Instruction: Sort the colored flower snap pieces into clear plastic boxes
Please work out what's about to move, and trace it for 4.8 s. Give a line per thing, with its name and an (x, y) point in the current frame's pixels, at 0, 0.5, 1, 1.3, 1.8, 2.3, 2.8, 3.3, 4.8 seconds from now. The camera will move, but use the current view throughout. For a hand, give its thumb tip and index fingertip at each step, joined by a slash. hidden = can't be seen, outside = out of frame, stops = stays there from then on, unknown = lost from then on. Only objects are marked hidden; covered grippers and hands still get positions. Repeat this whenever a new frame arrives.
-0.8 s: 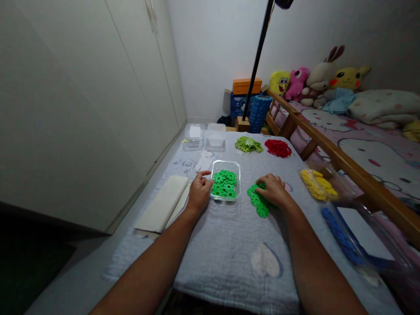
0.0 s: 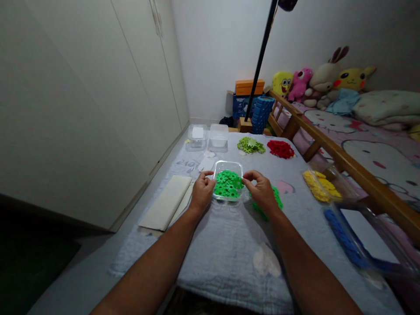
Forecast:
green flower snap piece: hidden hidden (262, 183) (260, 183) (256, 175) hidden hidden hidden hidden
green flower snap piece: hidden hidden hidden hidden (261, 184) (261, 184) (261, 184) (251, 176) hidden
right hand: (242, 179)/(243, 179) (267, 175)/(264, 172) (262, 186)/(262, 182) (264, 182)/(259, 181) (259, 175)/(258, 175) (247, 179)/(245, 179) (263, 185)/(263, 182) (256, 175)/(256, 176) (253, 192)/(255, 190)

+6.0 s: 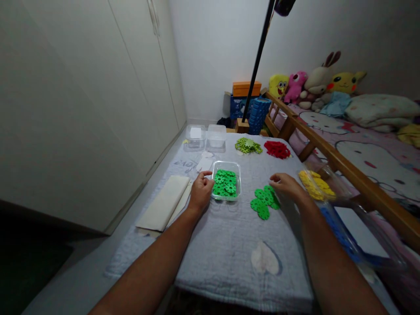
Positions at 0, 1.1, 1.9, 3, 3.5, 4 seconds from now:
right hand: (269, 183)/(269, 183) (266, 185)/(271, 186) (245, 175)/(242, 173) (261, 197)/(258, 186) (258, 205)/(253, 188) (260, 194)/(256, 190)

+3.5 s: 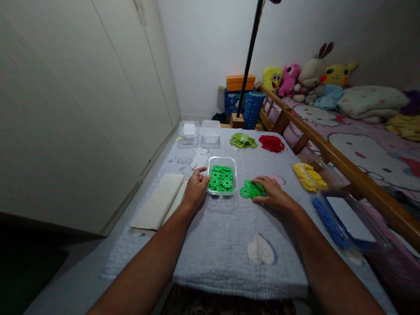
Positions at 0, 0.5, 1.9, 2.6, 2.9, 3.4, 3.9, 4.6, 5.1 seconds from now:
green flower snap piece: hidden hidden (256, 183) (255, 184) (234, 181) hidden hidden hidden hidden
green flower snap piece: hidden (247, 182) (247, 182) (247, 182) (247, 182) (247, 182) (247, 183) (227, 170) hidden
right hand: (254, 199)/(249, 183) (255, 188)/(252, 185) (253, 176)/(251, 177) (253, 182)/(255, 182) (237, 177)/(239, 177) (251, 177)/(248, 175) (249, 181)/(247, 180) (232, 168)/(230, 163) (261, 181)/(261, 180)

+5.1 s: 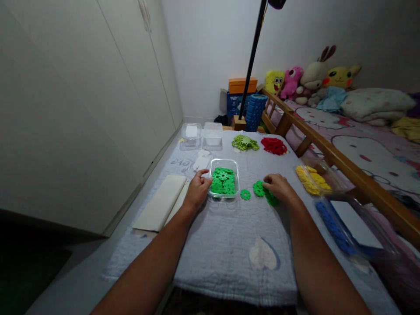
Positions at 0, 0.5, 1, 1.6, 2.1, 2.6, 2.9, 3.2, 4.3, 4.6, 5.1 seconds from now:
green flower snap piece: (261, 186) (258, 182) (254, 177) hidden hidden hidden hidden hidden hidden hidden hidden
green flower snap piece: hidden hidden (259, 187) (258, 187) (258, 187) (233, 175) (220, 172) hidden hidden hidden hidden
green flower snap piece: hidden hidden hidden hidden hidden hidden hidden (257, 188) (220, 175) hidden hidden

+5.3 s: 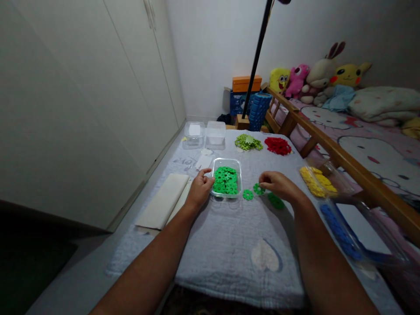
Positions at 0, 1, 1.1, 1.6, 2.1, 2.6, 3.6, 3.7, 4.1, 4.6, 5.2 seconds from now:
green flower snap piece: (247, 194) (247, 194) (247, 194) (252, 189) (226, 180) hidden hidden hidden hidden hidden hidden
green flower snap piece: hidden hidden hidden hidden hidden (278, 203) (261, 188) (263, 188) (235, 171) hidden hidden
green flower snap piece: hidden hidden hidden hidden hidden (272, 198) (256, 185) stops
right hand: (259, 187)/(260, 187) (252, 184)/(249, 182) (251, 193)/(249, 189) (255, 188)/(256, 188) (233, 182)/(229, 182) (269, 190)/(267, 186) (261, 186)/(262, 186) (263, 185)/(263, 185) (238, 170)/(237, 170) (251, 167)/(248, 166) (256, 186)/(257, 185)

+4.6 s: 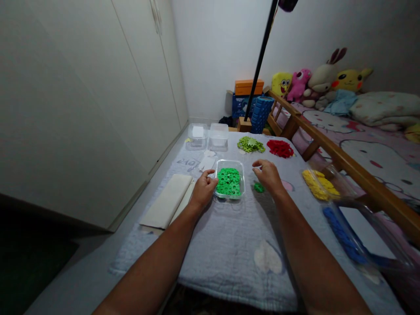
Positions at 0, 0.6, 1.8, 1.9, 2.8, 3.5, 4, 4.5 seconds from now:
left hand: (218, 179)/(216, 173) (218, 179)/(216, 173) (218, 179)/(216, 172) (219, 179)/(216, 172) (213, 176)/(212, 169) (203, 170)/(198, 165) (206, 173)/(196, 161) unknown
right hand: (254, 169)/(251, 168) (259, 188)/(260, 187) (247, 170)/(245, 170) (249, 172)/(247, 172) (248, 171)/(246, 172) (251, 172)/(251, 176) stops

